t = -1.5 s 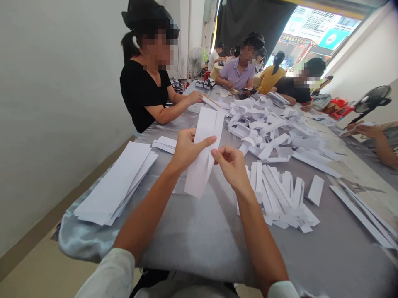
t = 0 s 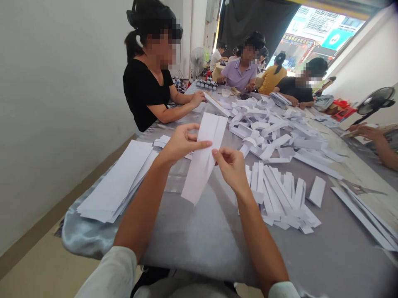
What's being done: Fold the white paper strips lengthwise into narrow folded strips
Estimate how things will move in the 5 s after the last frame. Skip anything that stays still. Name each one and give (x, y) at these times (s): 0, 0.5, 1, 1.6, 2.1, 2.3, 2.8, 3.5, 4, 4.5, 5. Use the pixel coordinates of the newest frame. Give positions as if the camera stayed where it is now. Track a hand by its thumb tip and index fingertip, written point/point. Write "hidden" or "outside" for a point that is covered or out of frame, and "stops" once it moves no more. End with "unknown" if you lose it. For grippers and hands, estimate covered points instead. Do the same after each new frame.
white paper strip: (204, 157) (209, 151) (208, 144) (208, 140) (209, 134) (210, 131) (211, 125) (225, 118) (222, 135) (217, 147) (209, 165)
left hand: (213, 146)/(210, 131) (219, 157)/(218, 146) (219, 144)/(216, 134) (217, 141)/(210, 129) (218, 142)/(210, 128) (219, 145)/(210, 129) (219, 144)/(209, 128) (221, 153)/(216, 134) (211, 142)/(213, 142) (221, 134)/(217, 135) (213, 131)/(206, 127)
right hand: (212, 148)/(216, 163) (218, 144)/(217, 155) (218, 144)/(218, 157) (216, 147)/(219, 161) (216, 147)/(219, 163) (216, 148)/(218, 163) (211, 151)/(215, 169) (211, 153)/(215, 167) (224, 150)/(221, 160) (222, 152)/(226, 144) (214, 161)/(215, 151)

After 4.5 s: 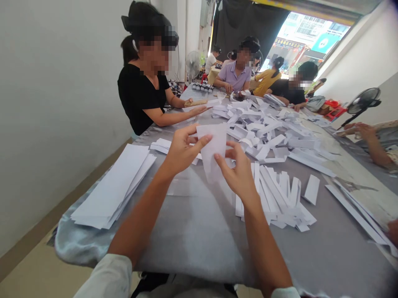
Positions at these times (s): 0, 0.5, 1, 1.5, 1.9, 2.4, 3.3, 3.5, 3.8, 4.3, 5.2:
white paper strip: (213, 149) (205, 167) (216, 177) (220, 178) (219, 176) (209, 176) (214, 186) (215, 190) (215, 190) (211, 187) (209, 178)
left hand: (215, 136)/(212, 137) (208, 133)/(202, 130) (225, 144)/(223, 138) (228, 142)/(226, 141) (228, 141)/(223, 143) (224, 141)/(221, 148) (224, 139)/(222, 147) (223, 135)/(220, 149) (225, 137)/(221, 148) (225, 138)/(219, 145) (227, 147)/(222, 147)
right hand: (217, 154)/(222, 146) (210, 163)/(211, 153) (233, 144)/(225, 143) (227, 144)/(225, 142) (226, 145)/(225, 145) (229, 142)/(224, 153) (226, 145)/(226, 158) (226, 144)/(225, 156) (227, 144)/(225, 155) (223, 146)/(222, 155) (222, 145)/(223, 157)

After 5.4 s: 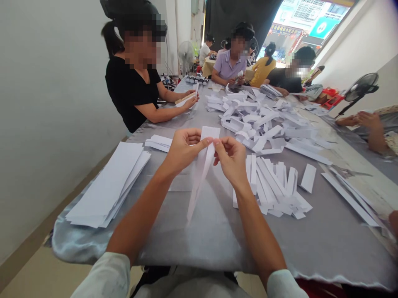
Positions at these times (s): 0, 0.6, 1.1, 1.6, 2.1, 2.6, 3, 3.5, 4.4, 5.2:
white paper strip: (202, 172) (202, 166) (203, 164) (205, 159) (206, 153) (199, 142) (183, 130) (208, 144) (207, 147) (203, 133)
left hand: (217, 140)/(213, 140) (215, 142)/(211, 139) (215, 143)/(210, 141) (215, 146)/(212, 141) (214, 151)/(213, 144) (205, 140)/(204, 135) (192, 127)/(187, 124) (215, 146)/(214, 139) (214, 150)/(213, 145) (210, 142)/(208, 139)
right hand: (213, 138)/(214, 149) (210, 141)/(211, 151) (211, 141)/(212, 154) (209, 142)/(211, 155) (209, 142)/(212, 155) (208, 158)/(204, 151) (211, 170)/(206, 171) (214, 144)/(211, 152) (213, 143)/(214, 158) (208, 144)/(212, 160)

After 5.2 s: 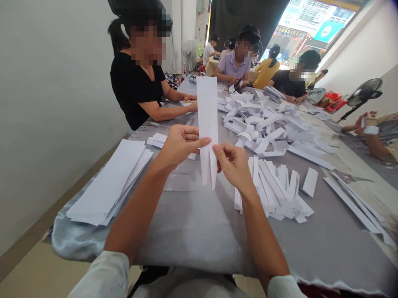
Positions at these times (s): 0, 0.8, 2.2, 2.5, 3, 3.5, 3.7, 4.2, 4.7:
white paper strip: (208, 132) (204, 122) (204, 153) (216, 141) (238, 132) (215, 182) (213, 188) (209, 194) (210, 192)
left hand: (216, 142)/(212, 139) (215, 138)/(212, 133) (211, 142)/(211, 137) (208, 132)/(211, 124) (212, 157)/(210, 155) (206, 171)/(203, 170) (208, 169)/(204, 170) (207, 179)/(204, 173) (207, 178)/(203, 172)
right hand: (213, 145)/(216, 161) (211, 145)/(218, 162) (214, 148)/(214, 139) (217, 147)/(224, 142) (235, 136)/(251, 129) (213, 166)/(217, 163) (210, 175)/(213, 173) (206, 190)/(205, 185) (201, 220)/(199, 212)

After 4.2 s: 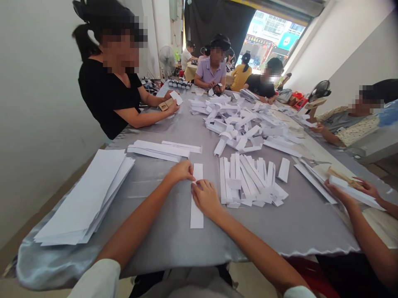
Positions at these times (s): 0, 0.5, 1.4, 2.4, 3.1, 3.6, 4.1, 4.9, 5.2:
white paper strip: (197, 195) (198, 192) (199, 193) (199, 191) (200, 195) (204, 203) (204, 195) (206, 176) (206, 173)
left hand: (194, 181)/(191, 175) (194, 180)/(189, 174) (195, 161)/(192, 166) (204, 163)/(197, 166) (202, 187)/(205, 183) (207, 193)/(200, 176) (198, 187)/(196, 180) (194, 180)/(193, 183) (195, 182)/(197, 184)
right hand: (194, 192)/(192, 186) (191, 221)/(189, 214) (192, 236)/(188, 221) (190, 233)/(188, 219) (209, 217)/(203, 199) (202, 243)/(200, 228) (195, 226)/(200, 209) (205, 200)/(204, 187) (213, 196)/(202, 182)

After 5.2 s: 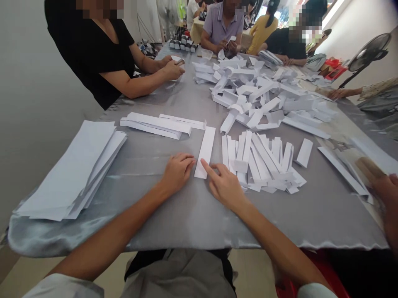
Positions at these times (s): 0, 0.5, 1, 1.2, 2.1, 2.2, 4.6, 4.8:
white paper strip: (205, 151) (207, 161) (213, 155) (211, 155) (213, 142) (213, 141) (105, 148) (176, 162)
left hand: (192, 161)/(196, 163) (188, 164)/(194, 162) (201, 171)/(198, 161) (204, 175)/(203, 170) (204, 175)/(200, 173) (204, 175)/(199, 171) (100, 166)/(106, 152) (160, 191)/(173, 184)
right hand: (212, 178)/(201, 162) (208, 188)/(196, 172) (212, 176)/(212, 167) (209, 178)/(212, 166) (208, 176)/(207, 175) (208, 176)/(209, 171) (257, 160)/(272, 152) (246, 147)/(273, 143)

